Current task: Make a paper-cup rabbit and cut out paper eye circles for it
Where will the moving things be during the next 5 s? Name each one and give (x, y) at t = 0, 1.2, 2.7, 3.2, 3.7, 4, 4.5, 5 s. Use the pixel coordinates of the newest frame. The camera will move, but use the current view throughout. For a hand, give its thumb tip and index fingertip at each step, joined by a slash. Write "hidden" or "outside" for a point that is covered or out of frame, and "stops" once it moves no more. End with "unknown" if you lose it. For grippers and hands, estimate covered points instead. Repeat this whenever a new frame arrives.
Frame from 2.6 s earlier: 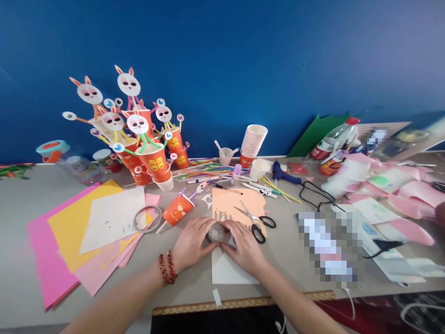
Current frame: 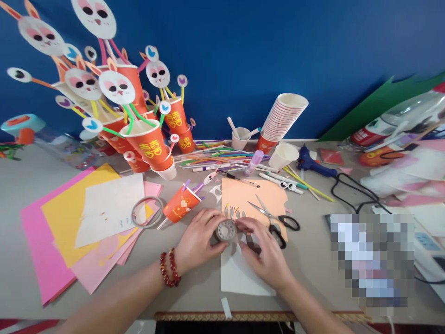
pen with black grip: (239, 179) (228, 179) (268, 220) (250, 226) (246, 221) (244, 219) (241, 224) (243, 224)
right hand: (245, 241)/(239, 224) (234, 182)/(230, 180) (248, 226)/(242, 229) (233, 232)/(233, 233) (231, 231)/(232, 234) stops

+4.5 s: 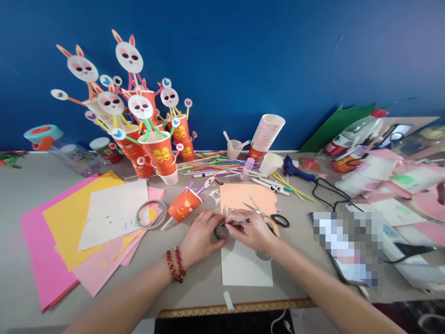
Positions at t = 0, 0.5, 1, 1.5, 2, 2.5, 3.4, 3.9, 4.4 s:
small clear tape roll: (221, 230) (221, 230) (221, 230) (222, 230) (221, 231) (220, 230) (226, 229) (227, 239) (227, 239)
pen with black grip: (238, 222) (240, 222) (240, 219) (228, 210) (224, 220) (234, 230) (263, 264) (263, 257) (263, 257)
left hand: (222, 239)/(228, 221) (223, 239)/(228, 221) (223, 240)/(228, 222) (225, 240)/(227, 220) (225, 240)/(225, 224) (222, 239)/(227, 222) (227, 240)/(231, 220) (228, 249)/(233, 228) (228, 250)/(233, 229)
right hand: (229, 224)/(229, 229) (229, 224)/(229, 228) (229, 225)/(230, 230) (227, 221)/(228, 225) (225, 224)/(224, 225) (226, 228)/(229, 236) (252, 249)/(240, 241) (252, 245)/(244, 239) (253, 244)/(244, 238)

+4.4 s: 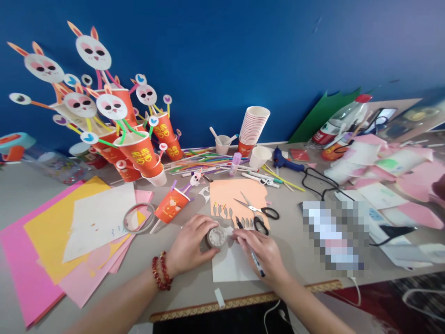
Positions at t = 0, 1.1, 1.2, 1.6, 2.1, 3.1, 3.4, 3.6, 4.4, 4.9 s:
pen with black grip: (252, 251) (236, 235) (236, 235) (233, 233) (232, 236) (226, 224) (213, 220) (211, 222) (220, 233) (226, 236)
right hand: (242, 240)/(233, 235) (226, 237)/(226, 241) (225, 237)/(225, 241) (223, 233)/(224, 240) (223, 234)/(223, 241) (220, 229)/(222, 237) (215, 228)/(219, 236) (215, 229)/(217, 234) (214, 233)/(216, 238) (216, 234)/(219, 242)

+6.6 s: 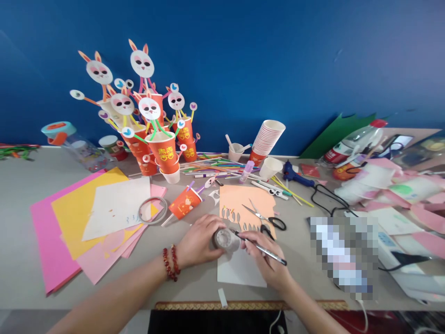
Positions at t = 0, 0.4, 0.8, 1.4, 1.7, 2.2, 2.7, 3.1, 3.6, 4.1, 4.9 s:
small clear tape roll: (223, 238) (221, 238) (221, 238) (220, 239) (220, 238) (222, 237) (220, 238) (217, 239) (221, 239) (220, 216) hidden
pen with black grip: (262, 250) (247, 242) (244, 239) (237, 243) (238, 241) (250, 244) (240, 239) (229, 241) (263, 253) (258, 266) (294, 280)
left hand: (224, 250)/(228, 230) (224, 249)/(229, 230) (224, 249)/(229, 230) (221, 248)/(227, 229) (223, 250)/(227, 230) (223, 249)/(229, 230) (222, 249)/(227, 230) (224, 250)/(226, 230) (223, 251)/(227, 230) (218, 218)/(220, 213) (236, 191)/(242, 181)
right hand: (248, 242)/(240, 238) (235, 238)/(232, 243) (232, 236)/(231, 241) (230, 237)/(229, 243) (231, 236)/(231, 243) (238, 240)/(236, 244) (231, 235)/(231, 242) (225, 235)/(226, 240) (251, 242)/(241, 232) (251, 257)/(239, 249) (277, 265)/(270, 249)

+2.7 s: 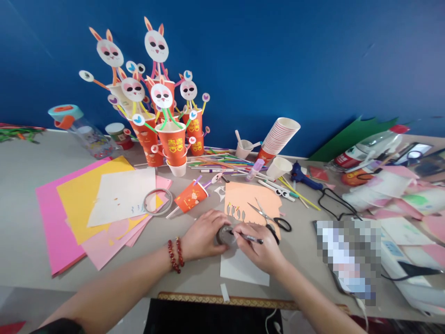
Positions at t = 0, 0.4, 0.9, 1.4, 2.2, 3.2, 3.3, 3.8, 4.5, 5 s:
small clear tape roll: (226, 235) (223, 235) (227, 235) (227, 212) hidden (240, 184) stops
white paper sheet with cut edge: (241, 266) (241, 266) (241, 266) (241, 266) (241, 266) (241, 266) (241, 266) (235, 258) (238, 257) (246, 263)
pen with black grip: (248, 238) (237, 238) (272, 254) (261, 264) (293, 278) (276, 198) stops
left hand: (227, 246)/(233, 228) (228, 247)/(232, 228) (228, 248)/(233, 227) (226, 215)/(228, 209) (244, 189)/(250, 179) (218, 225)/(227, 222) (219, 229)/(229, 221) (218, 241)/(234, 221) (227, 265)/(232, 227) (226, 263)/(230, 226)
right hand: (238, 233)/(237, 240) (232, 232)/(232, 237) (257, 242)/(249, 231) (256, 256)/(244, 247) (284, 266)/(278, 250) (273, 220)/(263, 210) (255, 243)/(250, 225) (237, 283)/(233, 239) (239, 263)/(238, 232) (242, 247)/(244, 238)

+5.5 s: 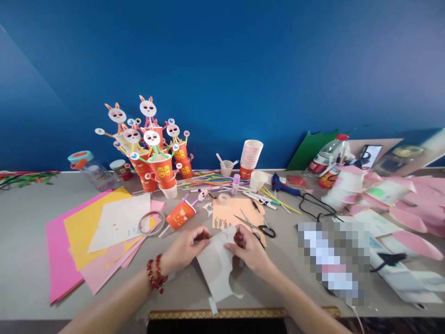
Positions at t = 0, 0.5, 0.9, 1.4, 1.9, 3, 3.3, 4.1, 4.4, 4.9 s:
white paper sheet with cut edge: (218, 263) (209, 252) (213, 251) (217, 252) stops
white marker pen: (252, 196) (252, 196) (252, 196) (252, 196) (252, 196) (252, 196) (252, 196) (247, 201) (246, 204) (243, 209)
left hand: (211, 240)/(211, 241) (213, 226)/(218, 230) (215, 229)/(221, 233) (213, 233)/(219, 232) stops
right hand: (225, 243)/(234, 240) (241, 249)/(238, 234) (242, 251)/(236, 238) (256, 227)/(251, 229) (229, 213)/(227, 217) (274, 208)/(270, 204) (276, 204)/(272, 201) (266, 207)/(259, 209) (262, 210)/(256, 210) (262, 208)/(262, 209)

